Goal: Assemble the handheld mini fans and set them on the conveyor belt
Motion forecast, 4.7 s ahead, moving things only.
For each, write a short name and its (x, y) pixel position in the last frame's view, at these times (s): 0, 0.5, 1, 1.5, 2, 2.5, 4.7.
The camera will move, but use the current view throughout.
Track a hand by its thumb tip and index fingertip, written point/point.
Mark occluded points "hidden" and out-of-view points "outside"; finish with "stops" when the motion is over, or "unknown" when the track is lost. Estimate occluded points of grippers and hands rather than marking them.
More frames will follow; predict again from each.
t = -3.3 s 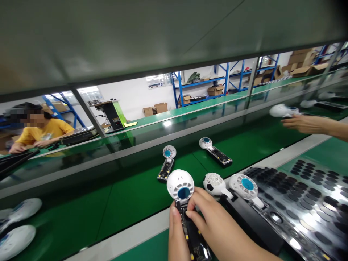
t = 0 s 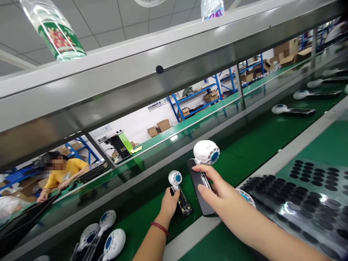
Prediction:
white mini fan with black handle: (203, 178) (189, 238) outside outside (183, 259) (183, 257) (124, 226)
white mini fan with black handle: (110, 250) (110, 250) (110, 250) (110, 250) (110, 250) (110, 250) (186, 235)
right hand: (199, 186)/(192, 171) (205, 258)/(186, 227) outside unknown

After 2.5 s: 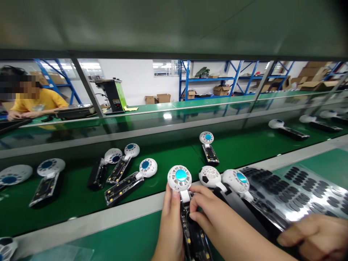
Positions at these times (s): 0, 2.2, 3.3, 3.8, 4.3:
white mini fan with black handle: (188, 212) (120, 160) stops
white mini fan with black handle: (130, 183) (184, 192) (189, 194) (190, 193) hidden
white mini fan with black handle: (123, 163) (123, 163) (123, 163) (123, 163) (192, 145)
left hand: (174, 187)/(173, 180) (174, 180)/(178, 175) (176, 181)/(179, 174) (176, 182)/(180, 174) unknown

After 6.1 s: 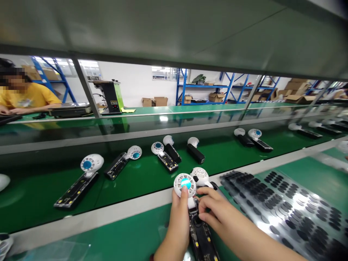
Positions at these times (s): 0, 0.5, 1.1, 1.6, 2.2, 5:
white mini fan with black handle: (194, 216) (194, 218) (194, 216) (195, 203) (176, 164) (217, 147)
white mini fan with black handle: (195, 149) (195, 149) (195, 149) (195, 149) (220, 139) (178, 238)
left hand: (183, 184)/(185, 182) (183, 185)/(184, 182) (184, 185)/(185, 182) (190, 184)/(185, 178) (173, 147)/(170, 147) (164, 207)/(178, 211)
right hand: (202, 213)/(201, 221) (204, 215)/(202, 222) (202, 220)/(197, 219) (214, 162)/(211, 158) (217, 147)/(218, 147) unknown

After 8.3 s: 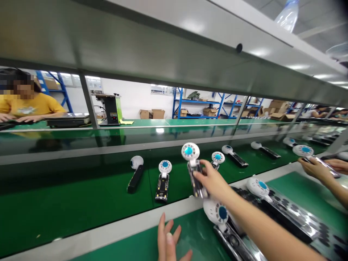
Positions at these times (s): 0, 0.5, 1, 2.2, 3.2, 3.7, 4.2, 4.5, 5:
white mini fan with black handle: (195, 169) (201, 152) (201, 152) (201, 152) (201, 152) (201, 152) hidden hidden hidden
white mini fan with black handle: (216, 162) (222, 153) outside (173, 260) (176, 256) (200, 251) (162, 174) (194, 169) (194, 169)
white mini fan with black handle: (163, 180) (163, 180) (163, 180) (163, 180) (163, 180) (163, 180) (163, 180) (163, 180) (230, 159)
white mini fan with black handle: (135, 173) (135, 173) (135, 173) (135, 173) (135, 173) (135, 173) (135, 173) (135, 173) (215, 162)
soccer-ball pattern mini fan: (226, 202) (226, 202) (226, 202) (226, 202) (226, 202) (226, 202) (235, 189) (244, 196) (259, 209)
right hand: (197, 172)/(195, 167) (211, 161)/(211, 160) outside outside outside/(180, 237) (209, 220)/(202, 205) (239, 206)/(231, 201) (228, 184)/(221, 174) (213, 169)/(213, 166)

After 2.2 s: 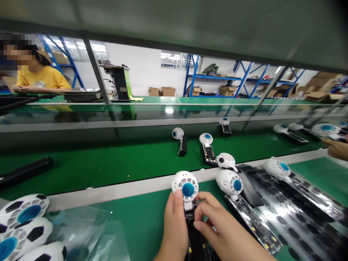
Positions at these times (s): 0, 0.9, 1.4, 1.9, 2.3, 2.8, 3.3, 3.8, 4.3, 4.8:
white mini fan with black handle: (191, 215) (195, 212) (242, 213) (177, 142) (271, 140) stops
white mini fan with black handle: (208, 148) (208, 148) (208, 148) (208, 148) (208, 148) (244, 137) (270, 140) (260, 200) stops
white mini fan with black handle: (181, 141) (181, 141) (181, 141) (181, 141) (181, 141) (227, 138) (205, 171) (163, 232) (192, 223) (197, 222)
soccer-ball pattern mini fan: (239, 178) (239, 178) (239, 178) (249, 165) (258, 172) (276, 183) (304, 201) stops
left hand: (178, 187)/(187, 192) (177, 187)/(188, 192) (172, 174)/(181, 182) (158, 135)/(153, 133) (214, 150)/(212, 142) (233, 152)/(231, 150) unknown
right hand: (201, 224)/(201, 229) (195, 224)/(191, 198) (221, 188)/(215, 175) (253, 180)/(244, 176) (242, 161)/(236, 152) (227, 146)/(227, 144) (273, 155)/(265, 151) (225, 260)/(211, 248) (217, 255)/(216, 260) (197, 216)/(200, 223)

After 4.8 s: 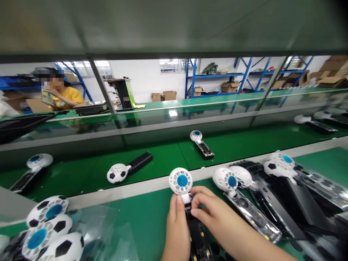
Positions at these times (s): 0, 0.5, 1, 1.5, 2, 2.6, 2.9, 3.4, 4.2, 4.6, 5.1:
white mini fan with black handle: (189, 212) (189, 210) (187, 210) (185, 203) (195, 140) (230, 135) stops
soccer-ball pattern mini fan: (128, 168) (128, 168) (128, 168) (128, 168) (164, 161) (199, 188) (201, 208) (199, 205) (202, 202) stops
left hand: (180, 194)/(186, 192) (179, 192)/(186, 190) (180, 194)/(184, 192) (177, 194)/(176, 186) (160, 176)/(157, 158) (189, 162)/(202, 164) (193, 181)/(205, 191) (189, 184)/(206, 197) (191, 184)/(201, 185) stops
right hand: (194, 209)/(196, 215) (195, 215)/(196, 219) (196, 214)/(195, 218) (188, 213)/(184, 188) (191, 131)/(193, 125) (199, 196)/(190, 180) (238, 240)/(224, 235) (230, 230)/(232, 239) (210, 211)/(210, 216) (212, 210)/(210, 216) (212, 211)/(207, 215)

